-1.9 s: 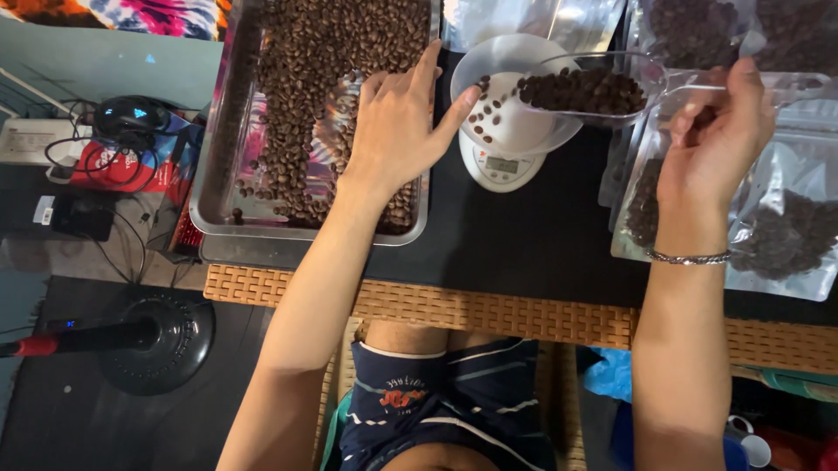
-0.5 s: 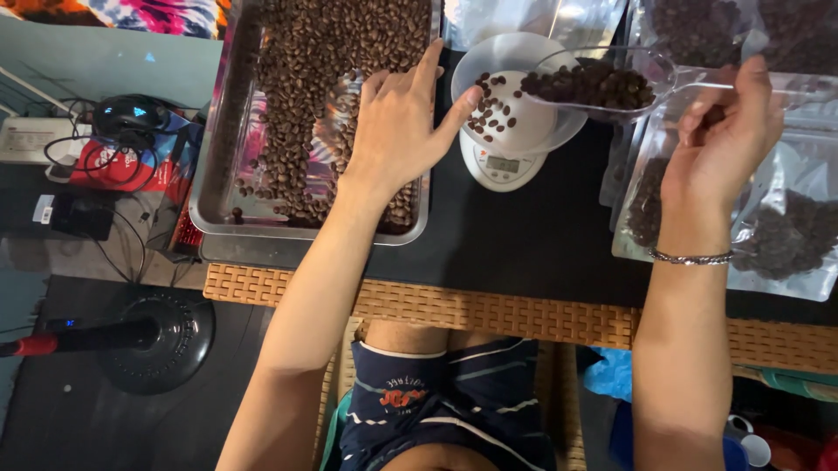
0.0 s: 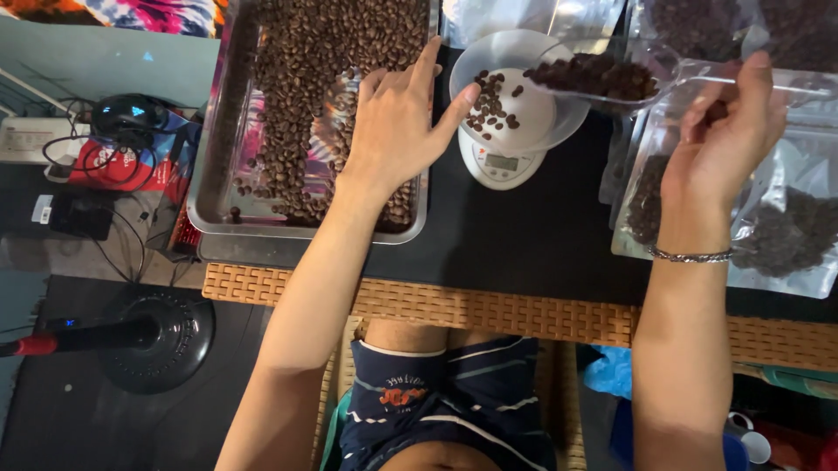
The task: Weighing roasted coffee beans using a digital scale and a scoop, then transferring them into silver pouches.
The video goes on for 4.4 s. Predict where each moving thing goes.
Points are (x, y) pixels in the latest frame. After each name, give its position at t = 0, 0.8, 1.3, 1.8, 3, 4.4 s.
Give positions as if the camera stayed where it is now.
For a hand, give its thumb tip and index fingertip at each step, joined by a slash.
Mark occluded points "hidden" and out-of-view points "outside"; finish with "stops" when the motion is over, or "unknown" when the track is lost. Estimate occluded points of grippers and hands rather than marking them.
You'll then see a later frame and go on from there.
clear plastic scoop: (628, 76) (638, 77) (643, 84) (645, 86) (645, 80) (638, 76)
right hand: (754, 63)/(729, 88) (768, 69)/(733, 93) (777, 80)/(748, 105) (779, 88)/(764, 85) (780, 86)/(771, 72) (780, 64)/(748, 90)

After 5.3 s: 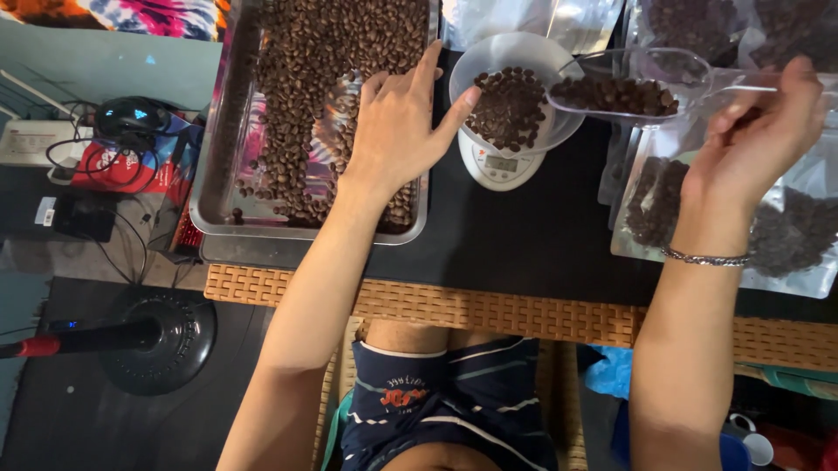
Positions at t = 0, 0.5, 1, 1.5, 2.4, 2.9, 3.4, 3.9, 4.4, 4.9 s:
clear plastic scoop: (652, 86) (654, 89) (670, 91) (669, 91) (642, 76) (627, 75) (614, 84) (633, 79) (637, 76) (628, 88)
right hand: (793, 76)/(758, 91) (789, 84)/(764, 88) (811, 85)/(771, 114) (814, 80)/(781, 102) (774, 69)/(747, 106) (762, 67)/(730, 85) (736, 62)/(718, 103) (768, 63)/(753, 87) (780, 66)/(744, 92) (767, 67)/(733, 93)

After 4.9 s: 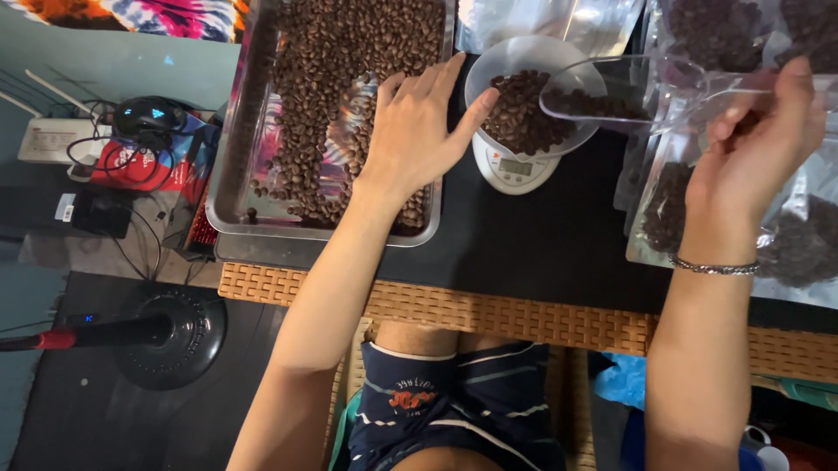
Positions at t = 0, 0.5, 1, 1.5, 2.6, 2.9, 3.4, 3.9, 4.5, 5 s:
clear plastic scoop: (647, 93) (643, 96) (647, 88) (646, 91) (647, 93) (646, 83) (654, 81) (654, 81) (587, 75) (425, 111)
left hand: (490, 99)/(460, 54) (490, 99)/(462, 56) (489, 100)/(461, 58) (490, 99)/(461, 58) (490, 100)/(462, 60) (490, 101)/(462, 61) (488, 100)/(461, 59) (486, 98)/(458, 57) (486, 87)/(482, 76) (379, 48)/(400, 47)
right hand: (793, 73)/(756, 98) (783, 70)/(755, 100) (795, 75)/(752, 101) (784, 69)/(749, 98) (786, 70)/(750, 102) (777, 71)/(746, 108) (796, 76)/(752, 105) (798, 79)/(757, 107) (743, 94)/(685, 99) (436, 268)/(450, 172)

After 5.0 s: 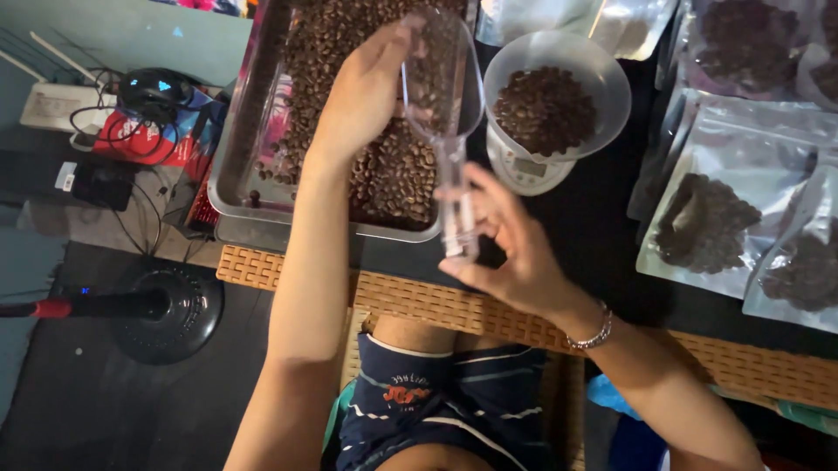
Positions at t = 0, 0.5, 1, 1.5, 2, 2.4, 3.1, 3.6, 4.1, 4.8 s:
clear plastic scoop: (444, 102) (412, 135) stops
silver pouch: (634, 24) (634, 24) outside outside (712, 98) (606, 277) (552, 301) (543, 324) (530, 328) (535, 310)
left hand: (403, 32)/(423, 32) (400, 66)/(393, 61) (428, 63)/(397, 27) (432, 58)/(396, 29) (487, 117)/(502, 67) (609, 295)/(607, 250) (529, 315)/(519, 235) (555, 272)/(551, 275) (548, 260)/(537, 261) (531, 236)/(523, 244)
right hand: (445, 268)/(467, 169) (495, 184)/(488, 172) (595, 9)/(631, 23) outside/(672, 23) (715, 159)/(707, 213) (627, 291)/(641, 288) (614, 346)/(607, 283) (581, 284)/(613, 249) (568, 269)/(570, 250) (569, 249)/(567, 245)

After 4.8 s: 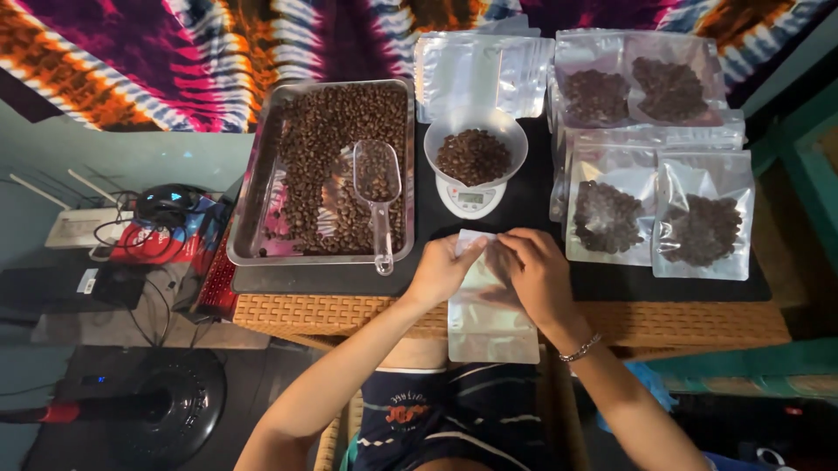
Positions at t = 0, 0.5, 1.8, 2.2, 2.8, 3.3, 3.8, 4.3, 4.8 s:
silver pouch: (491, 298) (491, 301) (489, 305) (492, 309) (513, 319) (540, 311) (540, 309) (535, 315) (504, 298)
left hand: (480, 246)/(477, 255) (483, 249)/(479, 256) (487, 247)/(488, 244) (485, 240)/(487, 244) (489, 262)/(488, 259) (494, 279)/(488, 274) (491, 275)/(488, 267) (493, 272)/(488, 261) (479, 208)/(508, 230)
right hand: (504, 244)/(501, 241) (499, 248)/(508, 246) (506, 253)/(501, 246) (499, 256)/(500, 249) (506, 271)/(501, 263) (503, 279)/(502, 272) (499, 278)/(502, 273) (512, 273)/(508, 273) (506, 257)/(526, 257)

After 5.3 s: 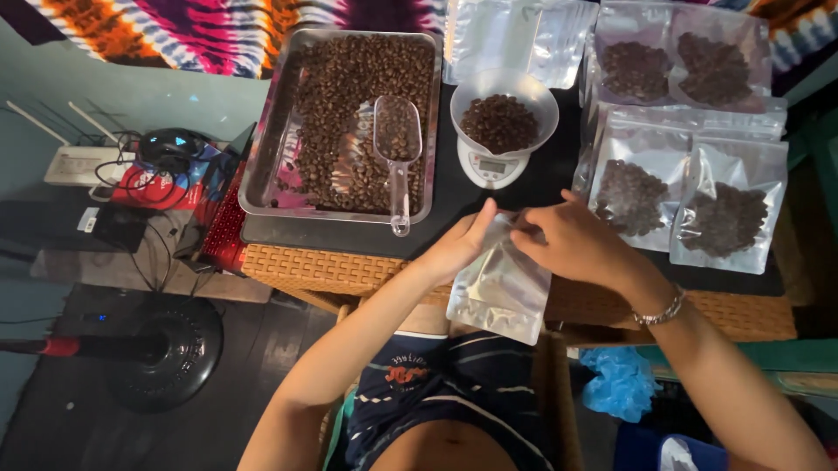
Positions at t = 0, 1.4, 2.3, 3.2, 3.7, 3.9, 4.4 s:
translucent plastic bowl: (504, 114) (504, 114) (501, 116) (518, 102) stops
silver pouch: (504, 276) (492, 289) (499, 244) (500, 231) (499, 225) stops
left hand: (510, 191)/(519, 210) (496, 245)/(507, 246) (504, 190)/(509, 212) (492, 182)/(498, 194) (499, 175)/(506, 178) (497, 175)/(503, 179) (498, 171)/(496, 179)
right hand: (509, 240)/(532, 246) (521, 255)/(490, 252) (541, 117)/(535, 128) (568, 124)/(572, 98) (568, 116)/(566, 88) stops

